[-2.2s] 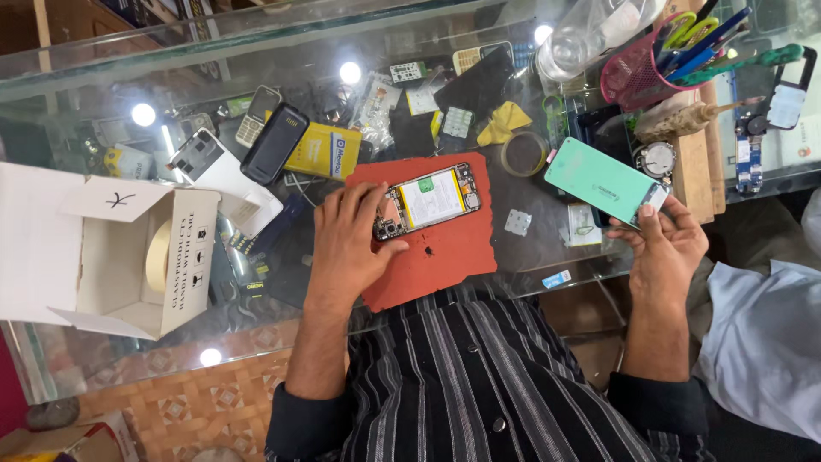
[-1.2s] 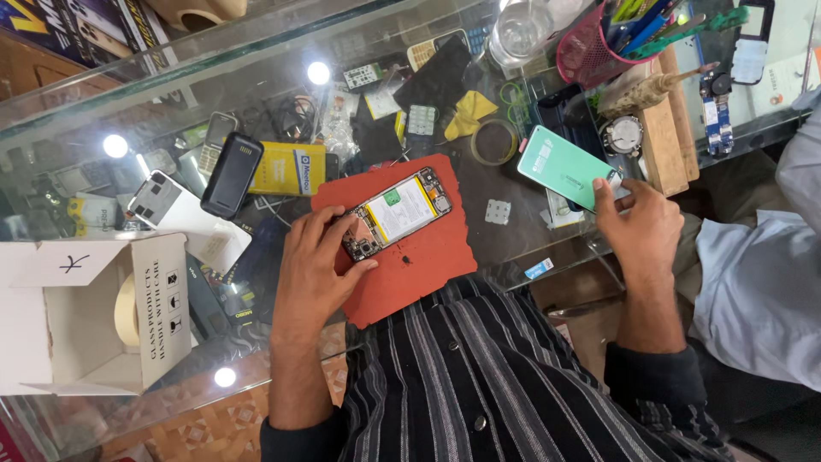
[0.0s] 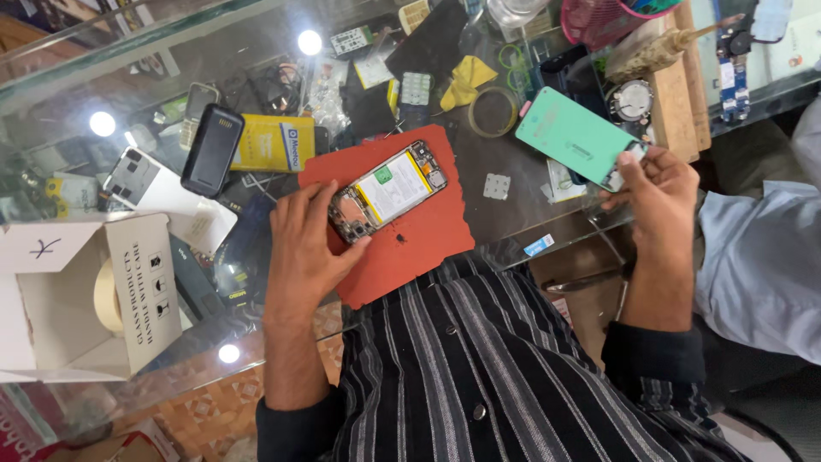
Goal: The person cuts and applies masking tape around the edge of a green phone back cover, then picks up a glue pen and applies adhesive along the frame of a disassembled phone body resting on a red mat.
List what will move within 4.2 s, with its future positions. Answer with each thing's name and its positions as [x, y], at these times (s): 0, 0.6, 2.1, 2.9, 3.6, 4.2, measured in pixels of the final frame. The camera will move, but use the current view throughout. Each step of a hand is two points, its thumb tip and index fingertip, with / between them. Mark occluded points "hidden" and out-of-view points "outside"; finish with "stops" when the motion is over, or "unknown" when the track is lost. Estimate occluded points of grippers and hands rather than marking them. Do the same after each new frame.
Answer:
green phone panel: [579, 139] [525, 134] [187, 226] [222, 173] stops
disassembled phone body: [387, 191] [418, 215] [381, 269] [431, 306] [444, 312] [415, 328]
left hand: [363, 242]/[334, 183] [373, 283]/[354, 223] [205, 235]/[213, 265] [419, 364]/[391, 311] [429, 365]/[402, 342] [407, 384]/[367, 358]
right hand: [623, 149]/[627, 146] [575, 175]/[579, 149] [632, 280]/[591, 287] [543, 345]/[560, 326] [550, 397]/[544, 395] [416, 340]/[406, 315]

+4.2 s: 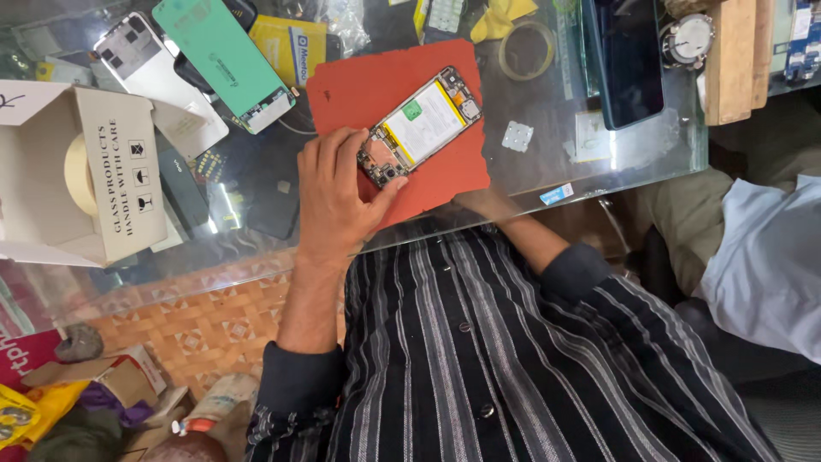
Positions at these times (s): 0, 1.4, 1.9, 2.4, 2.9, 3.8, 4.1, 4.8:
disassembled phone body: [418, 126] outside outside outside outside outside outside outside
red and white glue tube: hidden [468, 44] outside outside outside outside outside outside
left hand: [403, 184]/[364, 134] [386, 40]/[393, 4] outside outside [402, 30]/outside outside outside outside
right hand: [416, 171]/[409, 144] [581, 6]/[469, 37] [569, 2]/outside outside outside outside outside outside

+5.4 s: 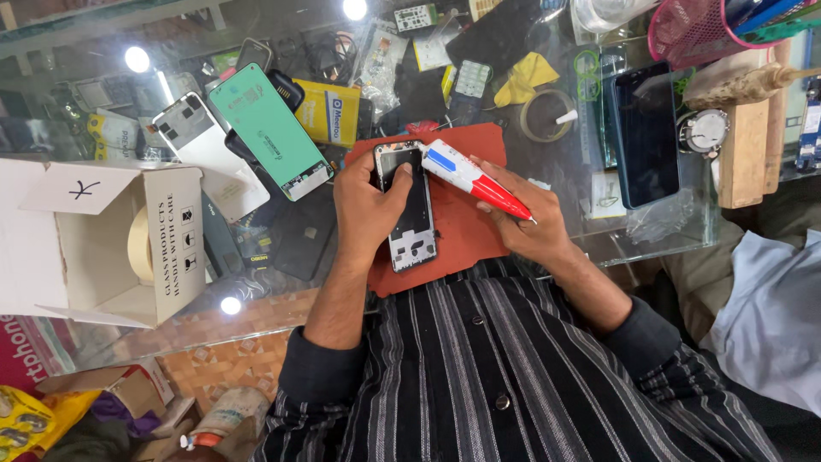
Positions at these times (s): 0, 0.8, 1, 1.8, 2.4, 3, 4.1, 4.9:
disassembled phone body: [407, 205] [411, 208] [410, 208] [409, 207] [415, 209] [421, 209] [414, 231] [402, 235]
red and white glue tube: [476, 181] [479, 182] [479, 182] [480, 181] [489, 184] [494, 187] [472, 204] [460, 209]
left hand: [405, 165]/[404, 156] [409, 167]/[407, 158] [409, 167]/[407, 158] [407, 166]/[406, 158] [414, 168]/[410, 163] [420, 168]/[416, 160] [407, 182]/[403, 134] [396, 187]/[393, 141]
right hand: [477, 200]/[481, 157] [479, 201]/[486, 160] [479, 202]/[485, 161] [483, 201]/[489, 162] [490, 206]/[497, 167] [498, 210]/[504, 170] [475, 227]/[480, 186] [467, 231]/[469, 194]

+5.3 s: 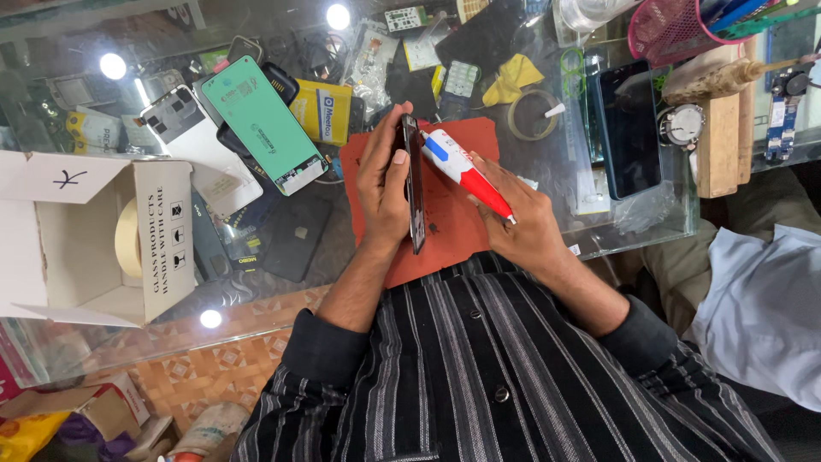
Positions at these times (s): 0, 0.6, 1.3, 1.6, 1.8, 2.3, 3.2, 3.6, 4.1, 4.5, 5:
red and white glue tube: [467, 175] [467, 174] [464, 173] [464, 173] [465, 178] [467, 183] [467, 198] [465, 207] [463, 210] [480, 206] [470, 189]
left hand: [404, 144]/[399, 96] [412, 150]/[402, 101] [407, 146]/[395, 100] [408, 144]/[395, 99] [409, 146]/[397, 102] [410, 148]/[398, 103] [410, 155]/[396, 111] [408, 159]/[397, 118] [405, 157]/[394, 116] [408, 155]/[395, 114] [411, 143]/[398, 102]
right hand: [476, 199]/[477, 156] [472, 198]/[476, 157] [475, 197]/[471, 155] [477, 199]/[470, 155] [477, 202]/[471, 159] [479, 207]/[472, 167] [480, 220]/[473, 183] [477, 227]/[470, 192] [479, 230]/[469, 194] [483, 221]/[487, 187] [476, 209]/[476, 172]

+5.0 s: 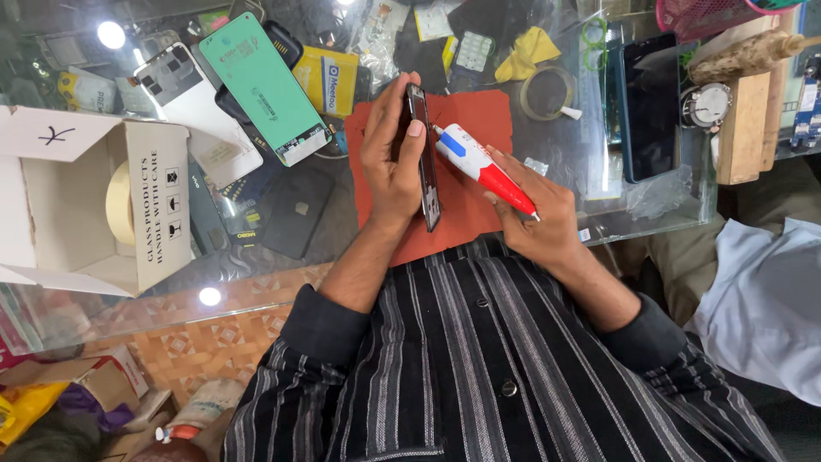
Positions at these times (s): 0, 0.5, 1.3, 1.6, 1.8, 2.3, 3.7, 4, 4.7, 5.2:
red and white glue tube: [485, 171] [484, 169] [482, 176] [484, 181] [484, 185] [483, 190] [489, 217] [491, 218] [492, 227] [496, 233]
right hand: [490, 194]/[494, 150] [493, 194]/[490, 148] [498, 201]/[491, 158] [501, 207]/[492, 163] [499, 208]/[490, 167] [502, 213]/[491, 173] [505, 236]/[495, 199] [507, 239]/[496, 200] [505, 240]/[496, 207] [512, 245]/[496, 216]

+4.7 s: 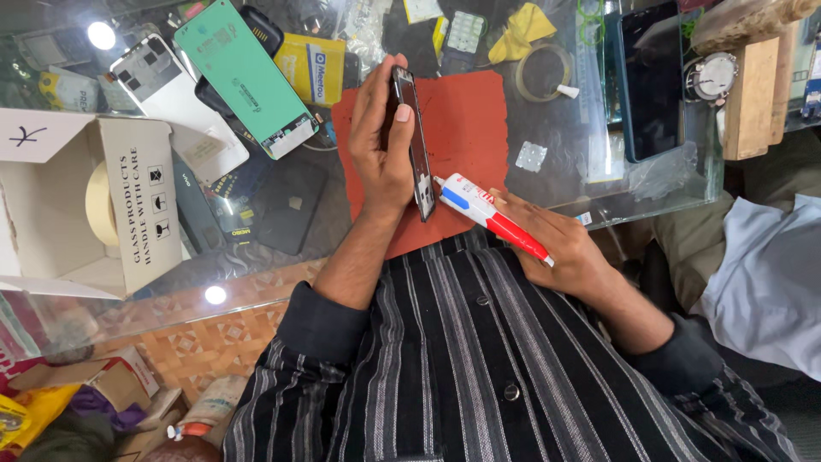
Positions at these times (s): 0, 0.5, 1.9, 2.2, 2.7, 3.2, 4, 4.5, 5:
disassembled phone body: [416, 144] [416, 144] [407, 146] [404, 100] [445, 96] [449, 94] [448, 100] stops
red and white glue tube: [494, 219] [499, 226] [547, 199] [558, 175] [531, 136] [528, 129] [521, 139] [519, 150] [518, 154]
left hand: [408, 89]/[391, 34] [409, 93]/[393, 36] [406, 111]/[389, 116] [392, 107]/[379, 87] [446, 122]/[441, 110] [452, 119]/[440, 116] [452, 124]/[441, 117] [453, 130]/[441, 127] [452, 129]/[441, 119]
right hand: [508, 234]/[498, 196] [517, 239]/[499, 207] [547, 217]/[554, 184] [554, 196]/[568, 159] [531, 160]/[547, 117] [529, 153]/[542, 109] [530, 161]/[535, 119] [526, 172]/[531, 129] [527, 177]/[530, 135]

